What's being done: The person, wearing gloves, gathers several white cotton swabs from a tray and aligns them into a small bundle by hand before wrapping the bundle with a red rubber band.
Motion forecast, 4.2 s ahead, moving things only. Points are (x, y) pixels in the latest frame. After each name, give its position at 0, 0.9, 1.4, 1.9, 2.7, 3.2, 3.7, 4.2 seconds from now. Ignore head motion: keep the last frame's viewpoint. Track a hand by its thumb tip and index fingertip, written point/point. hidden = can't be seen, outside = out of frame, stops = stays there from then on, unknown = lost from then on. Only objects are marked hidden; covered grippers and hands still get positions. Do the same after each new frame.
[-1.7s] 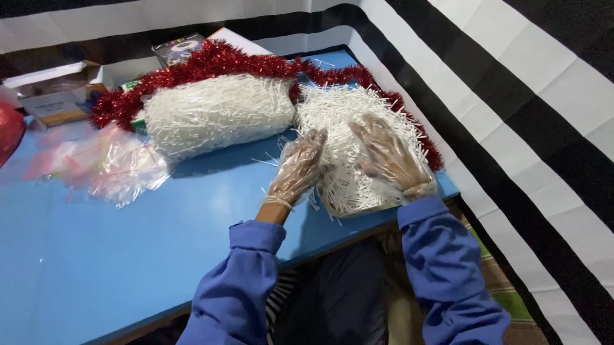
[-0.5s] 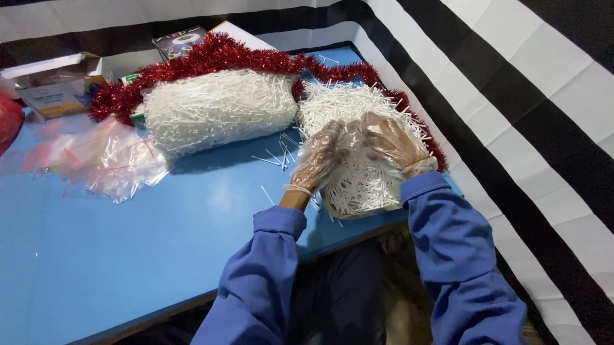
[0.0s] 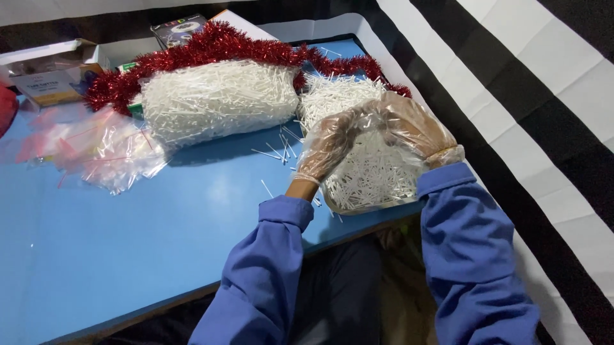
handful of white cotton swabs: (369, 117) (306, 124) (283, 165) (277, 170) (280, 166) stops
left hand: (356, 125)/(355, 124) (298, 140)/(301, 122) (280, 189)/(278, 167) (228, 172)/(215, 162) (264, 178)/(260, 163) (271, 188)/(275, 170) (267, 186)/(270, 170) (265, 186)/(263, 180)
right hand: (382, 122)/(385, 99) (319, 131)/(298, 117) (305, 178)/(287, 168) (299, 173)/(293, 161) (279, 171)/(285, 164) (283, 163)/(287, 170) (277, 165)/(288, 164) (278, 185)/(288, 175)

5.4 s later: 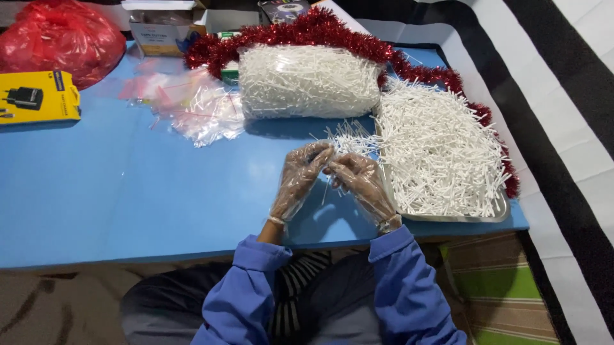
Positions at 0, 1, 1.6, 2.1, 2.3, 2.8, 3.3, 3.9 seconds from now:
small bundle of white cotton swabs: (328, 171) (269, 204) (250, 205) (252, 199) (248, 201) (238, 202) (234, 197) (238, 207)
left hand: (331, 148)/(332, 145) (266, 216)/(260, 212) (244, 222)/(242, 221) (239, 209)/(251, 181) (238, 211)/(251, 180) (234, 226)/(233, 198) (238, 241)/(239, 208) (238, 228)/(233, 206)
right hand: (331, 165)/(332, 167) (273, 191)/(274, 192) (263, 187)/(262, 177) (245, 224)/(257, 191) (245, 218)/(256, 187) (234, 209)/(237, 184) (235, 201)/(228, 185) (240, 198)/(226, 191)

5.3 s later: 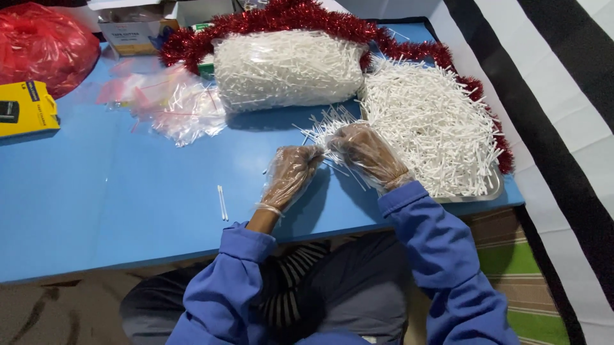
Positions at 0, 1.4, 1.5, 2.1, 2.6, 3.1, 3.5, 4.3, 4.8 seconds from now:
left hand: (321, 161)/(323, 154) (292, 150)/(296, 150) (293, 152)/(296, 154) (279, 171)/(280, 175) (229, 190)/(223, 178) (234, 237)/(216, 191) (232, 236)/(218, 192) (247, 184)/(244, 175) (276, 171)/(271, 175)
right hand: (329, 137)/(328, 144) (329, 144)/(323, 137) (320, 146)/(316, 143) (274, 160)/(278, 159) (247, 175)/(256, 175) (224, 209)/(231, 193) (230, 227)/(232, 203) (284, 161)/(281, 163) (299, 159)/(289, 155)

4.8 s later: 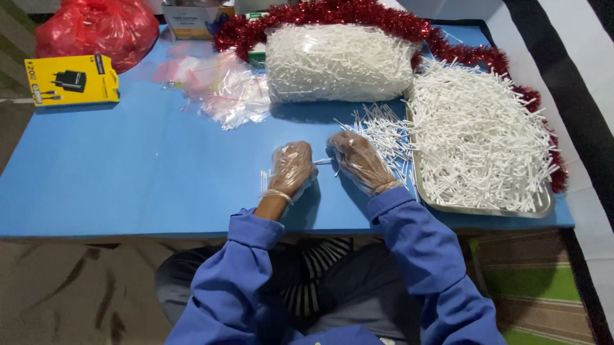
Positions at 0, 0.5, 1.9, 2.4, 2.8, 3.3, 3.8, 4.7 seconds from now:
left hand: (312, 161)/(306, 164) (307, 157)/(305, 161) (286, 147)/(283, 149) (303, 158)/(299, 158) (302, 166)/(300, 165) (285, 168)/(278, 161) (277, 214)/(254, 172) (269, 212)/(257, 171)
right hand: (337, 150)/(327, 146) (334, 150)/(331, 145) (313, 147)/(312, 140) (302, 153)/(308, 153) (300, 148)/(301, 146) (301, 144)/(305, 143) (272, 170)/(274, 168) (266, 201)/(264, 165)

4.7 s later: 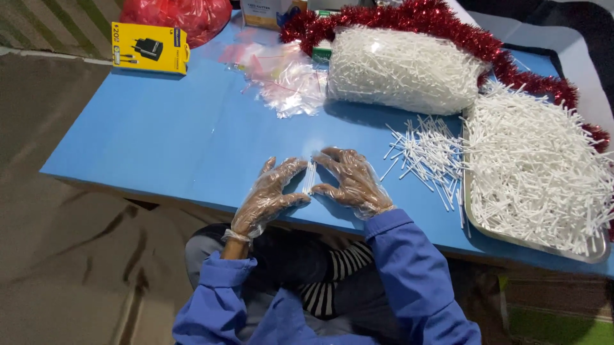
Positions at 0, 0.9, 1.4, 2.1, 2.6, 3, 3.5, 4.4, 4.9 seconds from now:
left hand: (314, 202)/(308, 162) (312, 202)/(308, 165) (311, 202)/(305, 170) (321, 207)/(311, 174) (300, 205)/(310, 183) (318, 212)/(308, 184) (307, 203)/(316, 184) (297, 205)/(305, 181) (297, 201)/(306, 181)
right hand: (311, 192)/(314, 157) (314, 197)/(320, 159) (314, 198)/(320, 162) (313, 195)/(319, 161) (315, 188)/(315, 165) (319, 185)/(316, 160) (319, 189)/(308, 175) (336, 182)/(326, 169) (337, 181)/(326, 171)

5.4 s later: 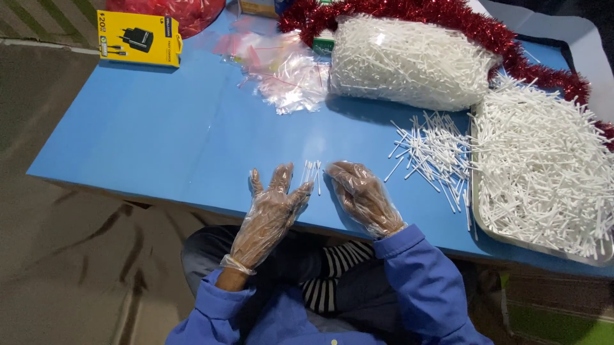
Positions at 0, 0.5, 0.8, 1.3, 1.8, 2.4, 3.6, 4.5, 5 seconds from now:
left hand: (301, 202)/(311, 182) (303, 201)/(311, 181) (304, 203)/(309, 181) (305, 202)/(295, 174) (303, 196)/(295, 172) (299, 198)/(298, 174) (300, 196)/(299, 174) (368, 175)/(373, 167) (431, 150)/(430, 141)
right hand: (337, 181)/(328, 171) (334, 187)/(325, 176) (333, 188)/(324, 177) (326, 190)/(325, 169) (325, 195)/(324, 170) (326, 196)/(326, 170) (322, 199)/(321, 171) (432, 155)/(432, 142) (447, 145)/(453, 154)

